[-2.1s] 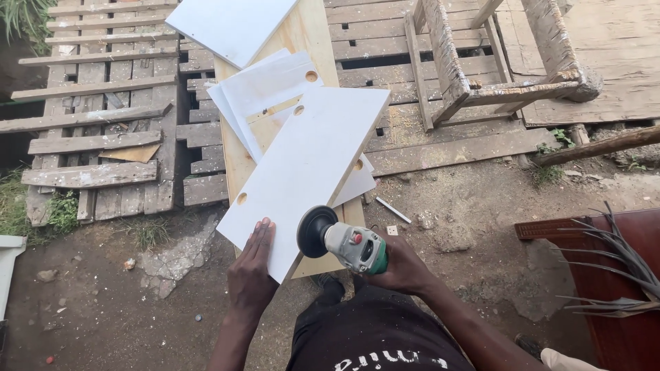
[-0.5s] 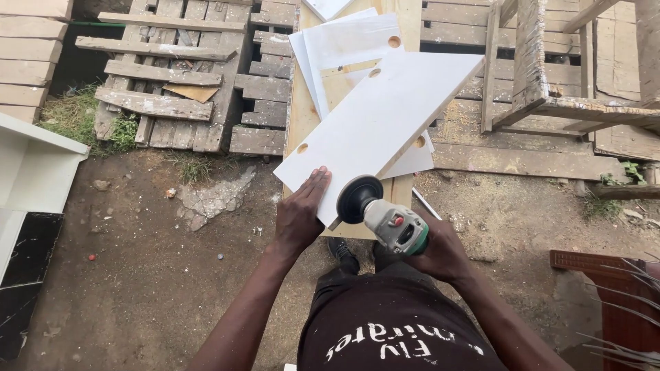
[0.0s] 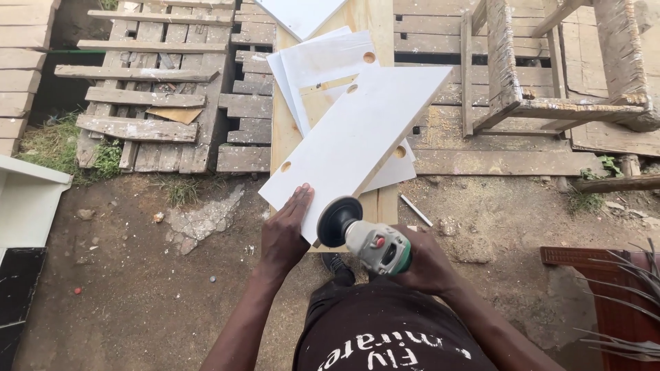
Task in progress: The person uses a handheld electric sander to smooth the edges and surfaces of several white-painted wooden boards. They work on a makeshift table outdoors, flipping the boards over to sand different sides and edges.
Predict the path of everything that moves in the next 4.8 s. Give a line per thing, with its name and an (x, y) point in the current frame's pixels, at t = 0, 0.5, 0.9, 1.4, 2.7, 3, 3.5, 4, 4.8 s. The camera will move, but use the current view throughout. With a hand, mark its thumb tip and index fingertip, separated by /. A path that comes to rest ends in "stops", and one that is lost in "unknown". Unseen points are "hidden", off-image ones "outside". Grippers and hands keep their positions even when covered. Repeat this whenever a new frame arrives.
green and grey electric disc sander: (375, 245) (408, 200) (467, 137) (507, 104) (508, 154) (516, 134) (515, 113) (488, 128) (458, 150)
long white board with two hinge holes: (353, 144) (353, 144) (349, 145) (339, 134) (371, 76) (383, 70) (373, 68) (377, 69) (378, 74)
left hand: (306, 221)/(313, 191) (310, 224)/(305, 188) (306, 228)/(303, 187) (294, 205)/(286, 176) (391, 82)/(389, 68) (404, 78)/(398, 64) (400, 75)/(393, 58) (399, 77)/(388, 59) (393, 91)/(384, 73)
right hand: (380, 269)/(377, 234) (405, 230)/(404, 201) (453, 162)/(459, 146) (487, 122)/(492, 115) (499, 153)/(493, 154) (509, 132)/(498, 133) (508, 115)/(495, 117) (481, 130)/(472, 133) (452, 150)/(445, 154)

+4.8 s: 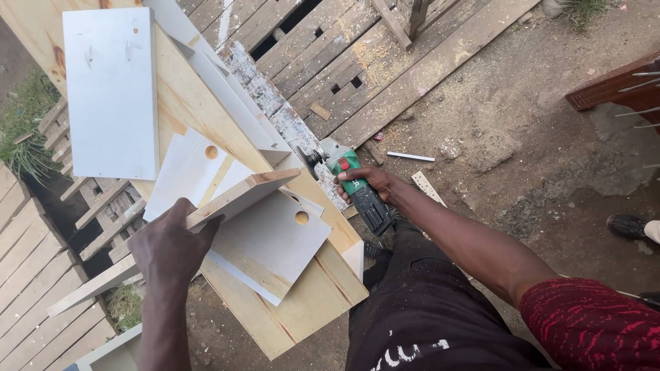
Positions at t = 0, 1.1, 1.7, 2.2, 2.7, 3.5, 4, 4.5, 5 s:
green and grey electric disc sander: (346, 170) (326, 187) (341, 187) (337, 184) (340, 180) (367, 179) (364, 223) (361, 195) (352, 176)
long white board with two hinge holes: (186, 232) (172, 236) (178, 241) (178, 244) (181, 242) (210, 247) (210, 249) (213, 255) (211, 258)
left hand: (216, 223)/(192, 221) (217, 221)/(195, 219) (222, 223)/(200, 228) (222, 224)/(203, 228) (222, 225)/(202, 228) (224, 250)/(223, 256) (226, 251)/(226, 252) (215, 258)/(226, 267) (220, 260)/(228, 268)
right hand: (338, 180)/(338, 182) (319, 211)/(314, 201) (333, 209)/(330, 199) (327, 205)/(328, 198) (332, 193)/(334, 191) (363, 200)/(356, 179) (373, 258)/(355, 230) (357, 221)/(350, 206) (347, 192)/(345, 186)

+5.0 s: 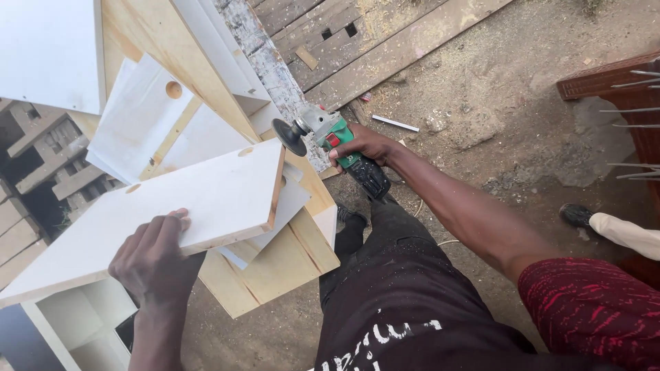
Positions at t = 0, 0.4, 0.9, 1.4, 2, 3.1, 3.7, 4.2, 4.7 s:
green and grey electric disc sander: (337, 139) (348, 135) (328, 127) (269, 125) (300, 134) (326, 129) (299, 105) (332, 125) (391, 136)
long white board with two hinge holes: (163, 218) (151, 205) (138, 161) (121, 161) (126, 159) (138, 175) (121, 186) (114, 194) (113, 205)
left hand: (174, 220)/(184, 231) (178, 197)/(165, 211) (169, 139)/(107, 121) (166, 133)/(104, 117) (170, 136)/(105, 118) (172, 151)/(125, 134) (166, 151)/(126, 131) (169, 156)/(136, 139) (165, 171)/(138, 150)
right hand: (330, 157)/(328, 149) (340, 150)/(338, 143) (315, 149)/(309, 134) (249, 151)/(255, 142) (283, 151)/(287, 146) (316, 143)/(314, 142) (289, 136)/(280, 126) (328, 139)/(326, 139) (382, 142)/(383, 150)

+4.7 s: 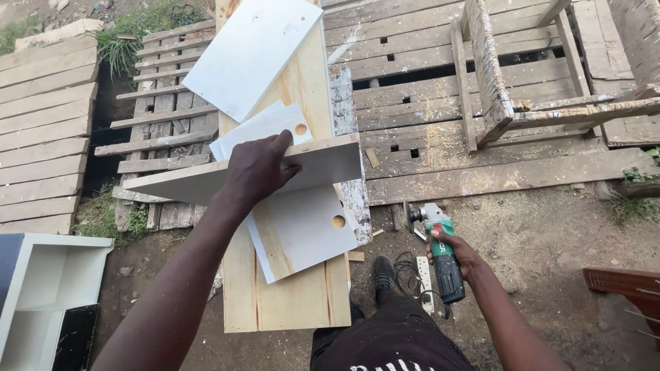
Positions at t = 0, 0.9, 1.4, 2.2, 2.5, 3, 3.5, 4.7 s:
green and grey electric disc sander: (440, 233) (446, 256) (448, 265) (442, 257) (441, 247) (378, 198) (336, 213) (295, 251)
long white board with two hinge holes: (253, 173) (203, 100) (221, 57) (209, 88) stops
white board with bare wood stripes: (291, 204) (291, 204) (291, 204) (281, 184) stops
left hand: (293, 170)/(287, 150) (175, 96)/(141, 118) (204, 75)/(217, 90) (282, 165)/(261, 141) (284, 186)/(263, 163) (383, 271)/(380, 247) (356, 263)/(344, 258) (225, 318)/(226, 314)
right hand: (431, 234)/(429, 242) (437, 254)/(437, 256) (436, 274)/(438, 274) (429, 264)/(432, 265) (428, 254)/(432, 251) (371, 207)/(366, 202) (333, 209)/(328, 224) (308, 265)/(308, 246)

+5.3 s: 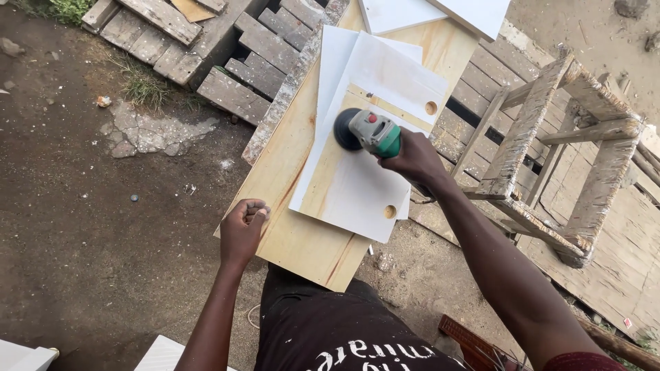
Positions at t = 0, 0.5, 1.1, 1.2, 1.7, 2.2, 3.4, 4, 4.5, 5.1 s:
green and grey electric disc sander: (379, 136) (369, 145) (363, 152) (366, 145) (408, 96) (374, 111) (354, 148) (352, 140) (328, 223) (361, 158)
left hand: (263, 214)/(264, 205) (274, 199)/(291, 201) (273, 200)/(293, 204) (286, 201)/(293, 203) (298, 207)/(295, 204) (292, 207)/(293, 204) (248, 195)/(290, 200) (238, 197)/(283, 199) (227, 192)/(283, 199) (279, 101)/(297, 144)
right hand: (380, 164)/(389, 143) (370, 173)/(377, 151) (369, 177)/(374, 156) (369, 171)/(375, 149) (400, 127)/(411, 112) (371, 143)/(379, 124) (356, 179)/(363, 158) (351, 172)/(361, 150) (337, 251)/(338, 226) (364, 191)/(369, 168)

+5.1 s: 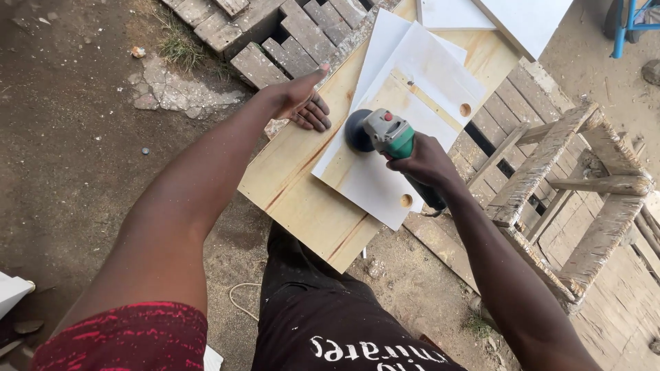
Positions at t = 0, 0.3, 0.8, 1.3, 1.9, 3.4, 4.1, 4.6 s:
green and grey electric disc sander: (392, 136) (352, 182) (352, 210) (401, 174) (364, 226) (367, 231) (374, 197) (380, 218)
left hand: (327, 61)/(329, 113) (349, 70)/(342, 118) (354, 102)/(337, 104) (372, 106)/(381, 64) (374, 105)/(380, 62) (374, 105)/(381, 62) (371, 90)/(379, 62) (367, 80)/(379, 63)
right hand: (389, 168)/(396, 148) (359, 210)/(357, 185) (356, 238)/(355, 210) (397, 204)/(400, 179) (377, 251)/(380, 231) (375, 255)/(375, 232) (379, 223)/(383, 202) (384, 244)/(381, 217)

